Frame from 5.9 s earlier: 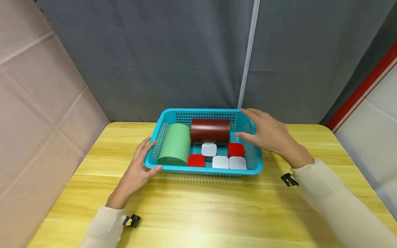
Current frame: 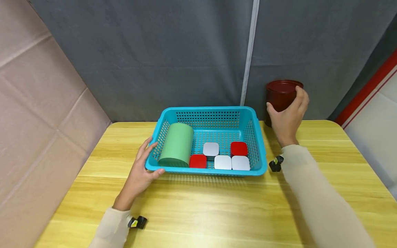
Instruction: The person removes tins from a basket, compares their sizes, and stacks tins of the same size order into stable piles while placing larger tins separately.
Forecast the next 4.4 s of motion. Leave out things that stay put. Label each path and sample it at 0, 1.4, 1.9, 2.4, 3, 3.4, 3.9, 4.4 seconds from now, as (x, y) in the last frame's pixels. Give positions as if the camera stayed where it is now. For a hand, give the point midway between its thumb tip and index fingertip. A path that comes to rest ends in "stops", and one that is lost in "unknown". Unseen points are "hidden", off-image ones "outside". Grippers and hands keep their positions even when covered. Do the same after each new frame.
dark red cylindrical tin: (281, 101) (280, 113) (282, 113) stops
right hand: (284, 93) (281, 107) (282, 108) (283, 108) (275, 100) (264, 103) (249, 111) (237, 121)

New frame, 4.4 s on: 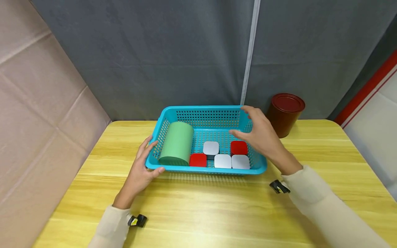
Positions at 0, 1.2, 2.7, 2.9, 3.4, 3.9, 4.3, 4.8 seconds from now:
small red square tin: (239, 148) (239, 148) (228, 145) (228, 145) (227, 141) (228, 138) (233, 132) (247, 130)
right hand: (237, 120) (225, 135) (228, 144) (228, 144) (226, 141) (226, 137) (232, 131) (246, 128)

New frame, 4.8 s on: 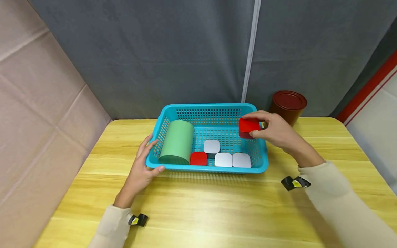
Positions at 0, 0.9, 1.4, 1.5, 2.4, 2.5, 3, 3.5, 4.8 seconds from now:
small red square tin: (249, 128) (286, 136) (290, 144) (290, 144) (283, 146) stops
right hand: (247, 126) (287, 133) (291, 140) (291, 141) (285, 144) (284, 144) (283, 144) (284, 143) (265, 129)

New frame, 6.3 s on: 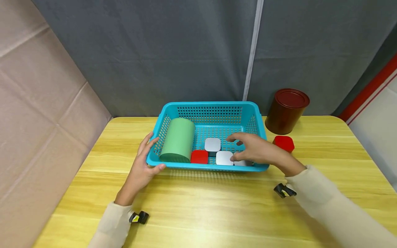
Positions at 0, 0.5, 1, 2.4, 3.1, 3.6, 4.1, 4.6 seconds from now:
small silver square tin: (241, 162) (241, 162) (237, 158) (236, 153) (235, 147) (239, 143) (249, 140) (265, 137)
right hand: (228, 151) (230, 154) (231, 155) (230, 151) (232, 150) (235, 144) (243, 139) (258, 135)

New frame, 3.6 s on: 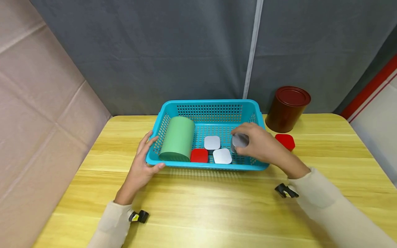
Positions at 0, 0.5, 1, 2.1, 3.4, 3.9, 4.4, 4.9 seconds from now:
small silver square tin: (239, 142) (249, 138) (266, 135) (286, 135) (287, 138) (287, 138) (287, 135) (287, 135)
right hand: (235, 142) (243, 137) (259, 134) (281, 132) (283, 136) (283, 136) (284, 133) (275, 128)

